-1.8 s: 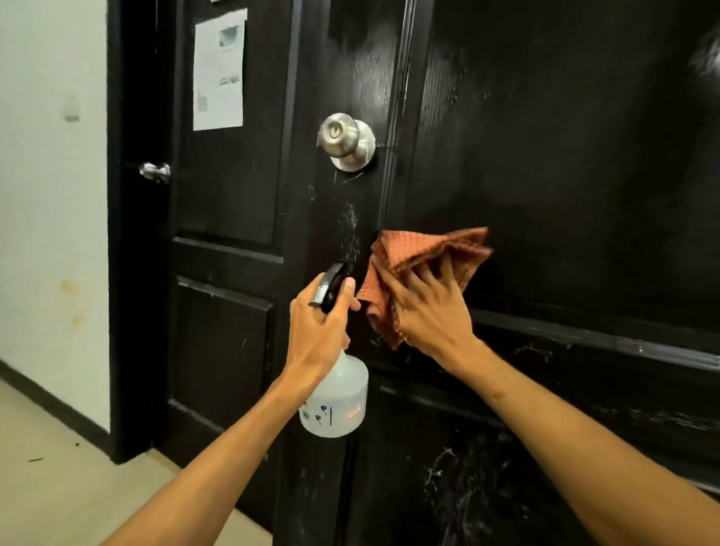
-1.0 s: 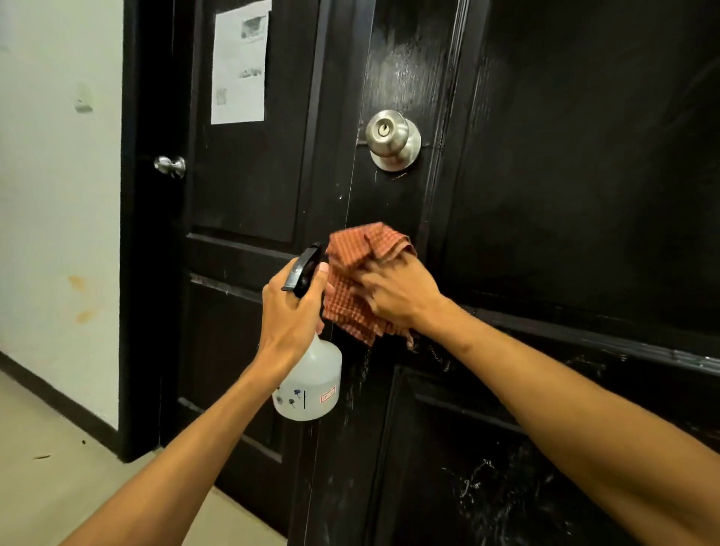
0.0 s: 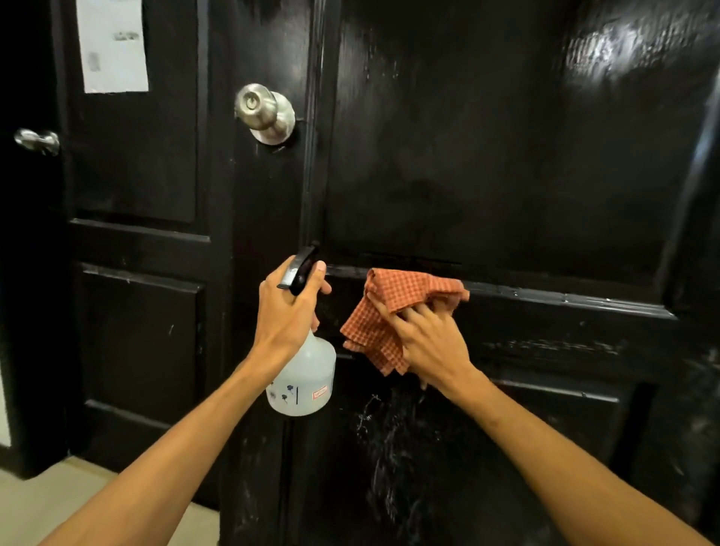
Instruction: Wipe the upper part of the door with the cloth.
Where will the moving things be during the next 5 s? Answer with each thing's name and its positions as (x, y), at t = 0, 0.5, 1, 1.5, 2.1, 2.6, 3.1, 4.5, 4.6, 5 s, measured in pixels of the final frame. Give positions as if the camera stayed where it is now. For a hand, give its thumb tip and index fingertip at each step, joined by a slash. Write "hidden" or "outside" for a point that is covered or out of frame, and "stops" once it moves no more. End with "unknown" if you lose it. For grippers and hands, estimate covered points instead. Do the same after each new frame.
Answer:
orange checkered cloth: (396, 306) (478, 301) (656, 326) (691, 268) outside (690, 343) (687, 320) (310, 275) (310, 278) (362, 284)
translucent spray bottle with black nozzle: (300, 356) (404, 373) (502, 400) (564, 384) (590, 382) (583, 387) (551, 393) (249, 382) (247, 378) (294, 382)
left hand: (319, 264)/(322, 275) (427, 285)/(426, 302) (538, 312)/(538, 325) (610, 299)/(606, 315) (636, 297)/(632, 313) (630, 303)/(630, 317) (589, 307)/(587, 320) (256, 288)/(266, 309) (257, 286)/(264, 305) (309, 290)/(313, 299)
right hand: (404, 333)/(382, 291) (495, 324)/(472, 277) (649, 358)/(665, 294) (669, 280)/(690, 232) (657, 297)/(709, 260) (640, 351)/(673, 311) (629, 316)/(672, 282) (315, 301)/(294, 272) (316, 307)/(295, 279) (354, 308)/(346, 283)

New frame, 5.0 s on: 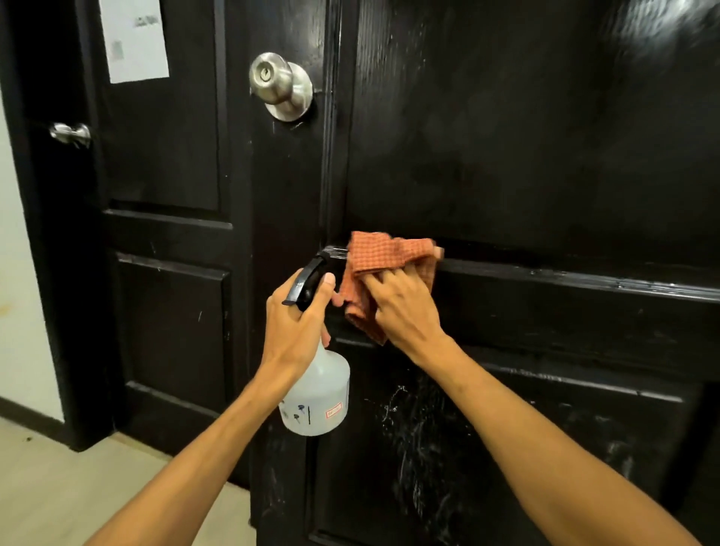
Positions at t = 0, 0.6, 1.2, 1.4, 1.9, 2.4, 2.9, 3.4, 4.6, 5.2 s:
orange checkered cloth: (385, 268) (440, 272) (582, 289) (549, 288) (663, 305) outside (688, 306) (463, 273) (580, 303) outside
translucent spray bottle with black nozzle: (314, 370) (345, 360) (422, 365) (449, 369) (498, 380) (549, 395) (465, 376) (340, 364) (409, 376) (541, 392)
left hand: (328, 275)/(333, 284) (366, 267)/(370, 283) (448, 270)/(446, 284) (477, 277)/(475, 291) (530, 288)/(528, 300) (599, 301)/(599, 316) (496, 283)/(497, 295) (357, 273)/(360, 287) (433, 280)/(433, 294) (577, 297)/(577, 313)
right hand: (377, 294)/(368, 268) (437, 304)/(422, 265) (560, 308)/(559, 264) (544, 311)/(525, 261) (664, 322)/(657, 276) (716, 333)/outside (638, 311)/(666, 265) (437, 300)/(422, 255) (578, 327)/(550, 279) (705, 319)/(675, 286)

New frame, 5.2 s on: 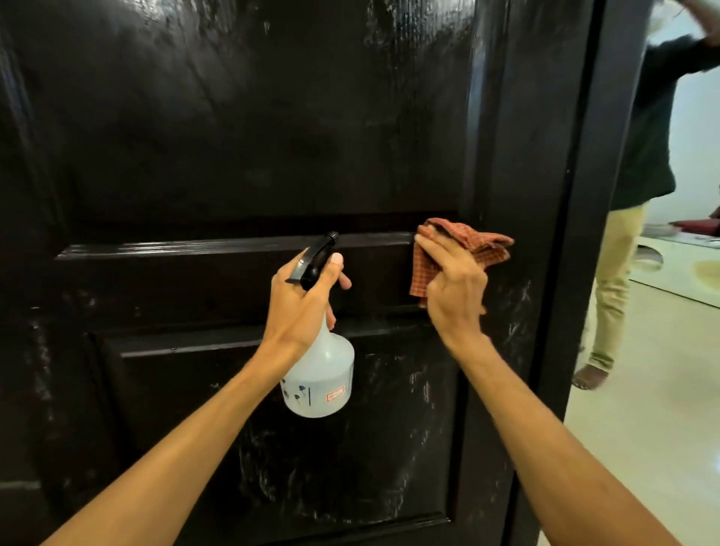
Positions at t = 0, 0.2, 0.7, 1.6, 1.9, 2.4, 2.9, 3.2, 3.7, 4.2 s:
orange checkered cloth: (456, 252) (475, 254) (483, 227) (207, 295) (156, 327) (24, 335) (89, 377) (155, 360) (244, 354) (359, 346)
translucent spray bottle with black nozzle: (316, 355) (357, 356) (357, 350) (65, 467) outside outside outside (17, 525) (148, 481) (276, 462)
left hand: (335, 258)/(341, 272) (379, 259)/(382, 273) (377, 257)/(382, 269) (77, 348)/(92, 365) (3, 368)/(23, 376) outside outside (32, 407)/(50, 419) (159, 374)/(169, 382) (296, 365)/(300, 373)
right hand: (444, 257)/(425, 232) (470, 264)/(448, 234) (464, 247)/(469, 208) (227, 322)/(189, 297) (161, 347)/(138, 333) (35, 358)/(20, 348) (114, 411)/(72, 387) (156, 391)/(145, 378) (245, 387)/(219, 363) (370, 373)/(343, 335)

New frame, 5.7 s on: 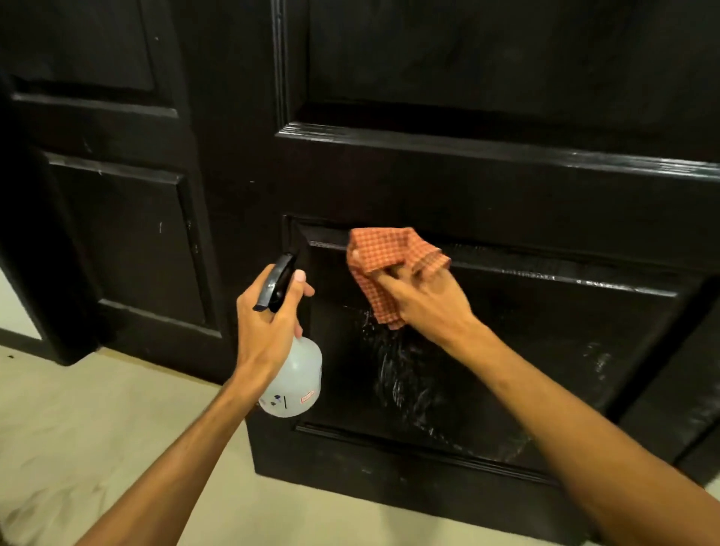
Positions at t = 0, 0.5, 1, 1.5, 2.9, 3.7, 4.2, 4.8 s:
orange checkered cloth: (391, 261) (660, 311) (718, 307) outside (653, 301) (611, 302) (428, 274) (314, 267)
translucent spray bottle with black nozzle: (288, 358) (473, 385) (595, 405) (634, 414) (541, 391) (459, 378) (363, 373) (241, 385)
left hand: (299, 272)/(304, 283) (504, 299)/(506, 306) (637, 319)/(632, 334) (673, 329)/(672, 343) (569, 305)/(567, 314) (477, 294)/(479, 303) (376, 291)/(379, 305) (242, 306)/(250, 315)
right hand: (406, 284)/(372, 257) (597, 336)/(643, 276) (705, 324)/(703, 272) (696, 315)/outside (632, 298)/(626, 280) (604, 292)/(647, 267) (424, 294)/(400, 254) (309, 289)/(279, 256)

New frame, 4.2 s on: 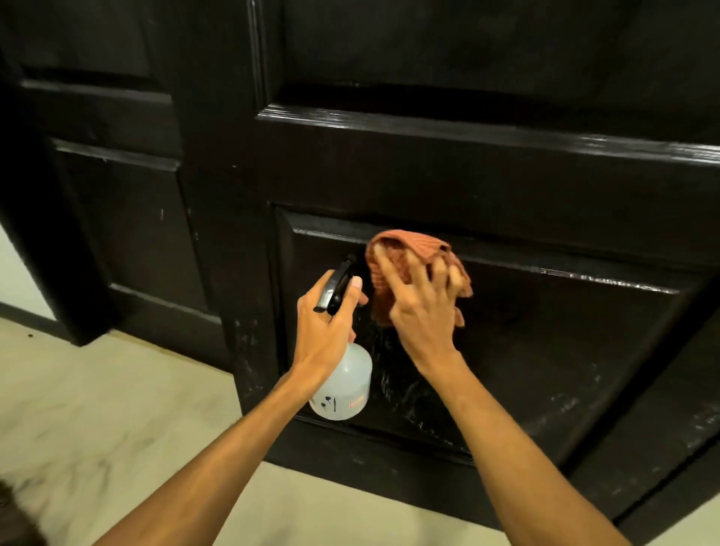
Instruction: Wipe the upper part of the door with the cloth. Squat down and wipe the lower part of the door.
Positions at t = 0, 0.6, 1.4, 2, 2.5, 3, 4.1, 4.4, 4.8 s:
orange checkered cloth: (414, 265) (300, 255) (251, 290) (241, 340) (272, 366) (320, 356) (457, 293) (475, 323) (512, 323)
translucent spray bottle with black nozzle: (340, 362) (220, 370) (204, 431) (177, 462) (195, 472) (256, 445) (335, 429) (345, 452) (363, 456)
left hand: (357, 280)/(360, 295) (223, 292)/(232, 301) (218, 365)/(223, 371) (187, 400)/(194, 403) (207, 416)/(210, 415) (263, 384)/(267, 384) (347, 357)/(349, 356) (362, 363)/(362, 368) (386, 367)/(390, 367)
right hand: (410, 285)/(386, 243) (295, 277)/(265, 243) (242, 305)/(224, 283) (246, 363)/(226, 341) (284, 382)/(264, 362) (343, 382)/(320, 359) (463, 311)/(445, 267) (484, 352)/(453, 304) (522, 351)/(492, 298)

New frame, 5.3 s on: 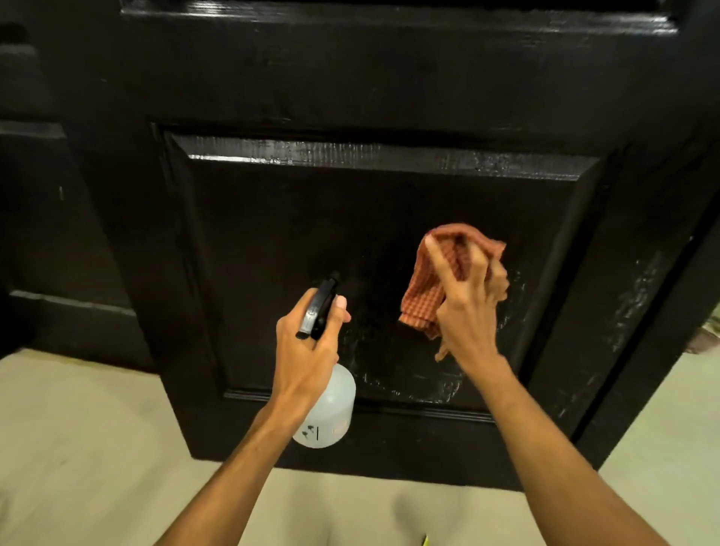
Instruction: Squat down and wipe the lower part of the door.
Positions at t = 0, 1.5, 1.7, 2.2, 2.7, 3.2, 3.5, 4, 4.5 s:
orange checkered cloth: (450, 270) (345, 291) (382, 270) (438, 288) (523, 291) (555, 271) (529, 326) (610, 271) (637, 252)
translucent spray bottle with black nozzle: (323, 385) (262, 380) (261, 380) (321, 379) (430, 398) (470, 359) (473, 358) (482, 378) (538, 385)
left hand: (340, 297)/(347, 307) (270, 297)/(276, 306) (268, 297)/(274, 304) (337, 297)/(344, 308) (459, 317)/(460, 327) (500, 278)/(501, 293) (505, 282)/(505, 294) (518, 302)/(516, 318) (578, 308)/(575, 327)
right hand: (463, 292)/(438, 238) (364, 305)/(332, 262) (380, 286)/(372, 241) (422, 294)/(436, 255) (527, 314)/(521, 264) (572, 274)/(559, 246) (534, 335)/(528, 306) (619, 278)/(633, 247) (646, 262)/(647, 230)

